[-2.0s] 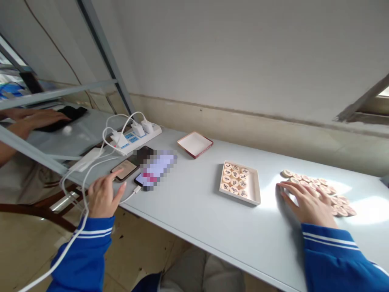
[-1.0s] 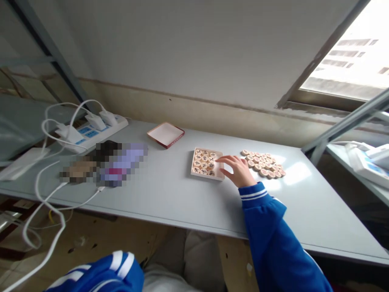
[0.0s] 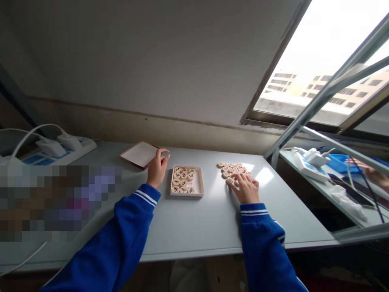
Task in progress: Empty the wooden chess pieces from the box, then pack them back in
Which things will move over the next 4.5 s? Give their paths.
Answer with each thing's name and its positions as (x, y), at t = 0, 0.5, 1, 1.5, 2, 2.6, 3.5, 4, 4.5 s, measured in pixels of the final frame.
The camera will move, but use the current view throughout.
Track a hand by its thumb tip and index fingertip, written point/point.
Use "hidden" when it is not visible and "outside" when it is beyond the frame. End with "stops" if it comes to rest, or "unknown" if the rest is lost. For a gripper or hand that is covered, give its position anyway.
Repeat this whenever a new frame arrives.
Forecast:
round wooden chess piece: (190, 191) (188, 190) (190, 189) (193, 189) (231, 185) (242, 184) hidden hidden hidden
round wooden chess piece: (191, 171) (191, 171) (191, 171) (191, 171) (191, 171) (191, 171) (193, 170) (217, 170) hidden
left hand: (170, 156)/(169, 153) (175, 167)/(173, 167) stops
right hand: (231, 180)/(231, 178) (189, 190)/(186, 189) (191, 188)/(187, 188) (196, 191)/(192, 186) (231, 188)/(230, 181) (240, 184)/(241, 187) (194, 174)/(193, 168) (217, 169)/(219, 166) (195, 179)/(192, 173)

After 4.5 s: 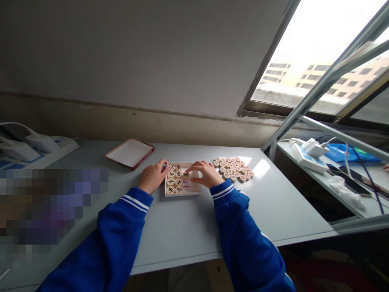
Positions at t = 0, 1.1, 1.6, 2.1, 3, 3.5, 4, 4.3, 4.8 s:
round wooden chess piece: (187, 174) (216, 167) hidden hidden hidden hidden hidden hidden hidden
round wooden chess piece: (179, 182) (179, 182) (180, 182) (207, 172) hidden hidden hidden hidden hidden
round wooden chess piece: (179, 189) (179, 189) (179, 189) (179, 189) (178, 191) (207, 180) (214, 183) (216, 175) hidden
right hand: (191, 178)/(187, 171) (217, 168)/(214, 167) (180, 187)/(182, 180) (204, 175)/(203, 170) (181, 193)/(178, 188) (209, 180)/(209, 179) (214, 182)/(213, 180) (219, 178)/(217, 173) (210, 174)/(207, 171)

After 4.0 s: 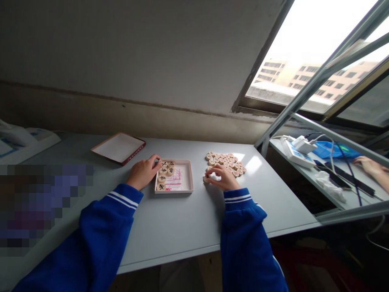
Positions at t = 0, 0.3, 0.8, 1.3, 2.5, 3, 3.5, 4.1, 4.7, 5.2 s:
round wooden chess piece: (207, 178) (209, 171) hidden hidden hidden hidden hidden hidden hidden hidden
round wooden chess piece: (171, 165) (171, 165) (171, 165) (171, 165) (174, 164) (206, 161) hidden hidden hidden hidden
round wooden chess piece: (164, 165) (164, 165) (164, 165) (164, 165) (164, 165) (164, 165) (163, 166) (163, 163) (181, 159) hidden
right hand: (207, 178)/(207, 176) (212, 174)/(211, 169) (203, 169)/(200, 166) (172, 174)/(171, 167) (173, 166)/(173, 161) (203, 162)/(204, 157) (168, 171)/(162, 162) (166, 167)/(162, 159) (181, 163)/(181, 158) (185, 169)/(180, 162)

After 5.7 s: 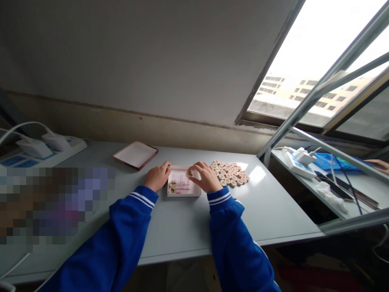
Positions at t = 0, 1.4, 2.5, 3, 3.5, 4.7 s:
round wooden chess piece: (173, 183) (212, 183) hidden hidden hidden hidden
round wooden chess piece: (172, 191) (172, 191) (173, 192) (227, 192) (235, 193) (231, 185)
right hand: (190, 177)/(190, 172) (218, 184)/(216, 177) (174, 194)/(170, 187) (228, 195)/(227, 189) (234, 193)/(234, 194) (262, 203)/(275, 183)

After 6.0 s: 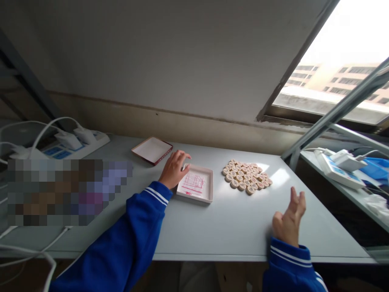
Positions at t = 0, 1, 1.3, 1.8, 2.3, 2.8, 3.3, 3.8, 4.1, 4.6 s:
folded paper chessboard with red lines: (194, 184) (174, 158) (176, 159) (190, 166) (197, 173) (201, 177) (168, 170) (169, 171) (170, 172) (170, 178)
left hand: (190, 166)/(191, 161) (170, 157)/(176, 156) (170, 159)/(179, 157) (189, 163)/(186, 154) (196, 168)/(196, 163) (201, 172)/(200, 165) (170, 159)/(172, 156) (173, 162)/(173, 161) (173, 165)/(174, 162) (173, 166)/(171, 167)
right hand: (278, 212)/(292, 187) (265, 208)/(261, 186) (263, 205)/(258, 188) (259, 198)/(274, 184) (249, 166)/(241, 159) (244, 159)/(243, 158) (242, 159)/(241, 159) (246, 158)/(238, 152) (245, 160)/(240, 163) (268, 184)/(268, 179)

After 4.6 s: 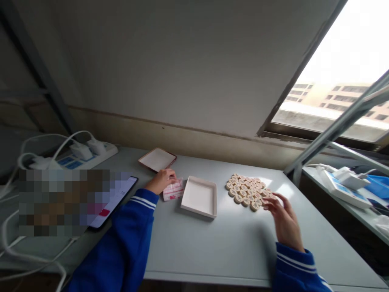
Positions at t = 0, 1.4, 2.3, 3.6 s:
folded paper chessboard with red lines: (174, 190) (199, 196) stops
left hand: (177, 178)/(175, 179) (89, 195)/(92, 181) (20, 219)/(15, 199) (34, 245)/(23, 224)
right hand: (271, 199)/(271, 194) (222, 201)/(219, 198) (223, 206)/(225, 207) (226, 208)/(224, 205)

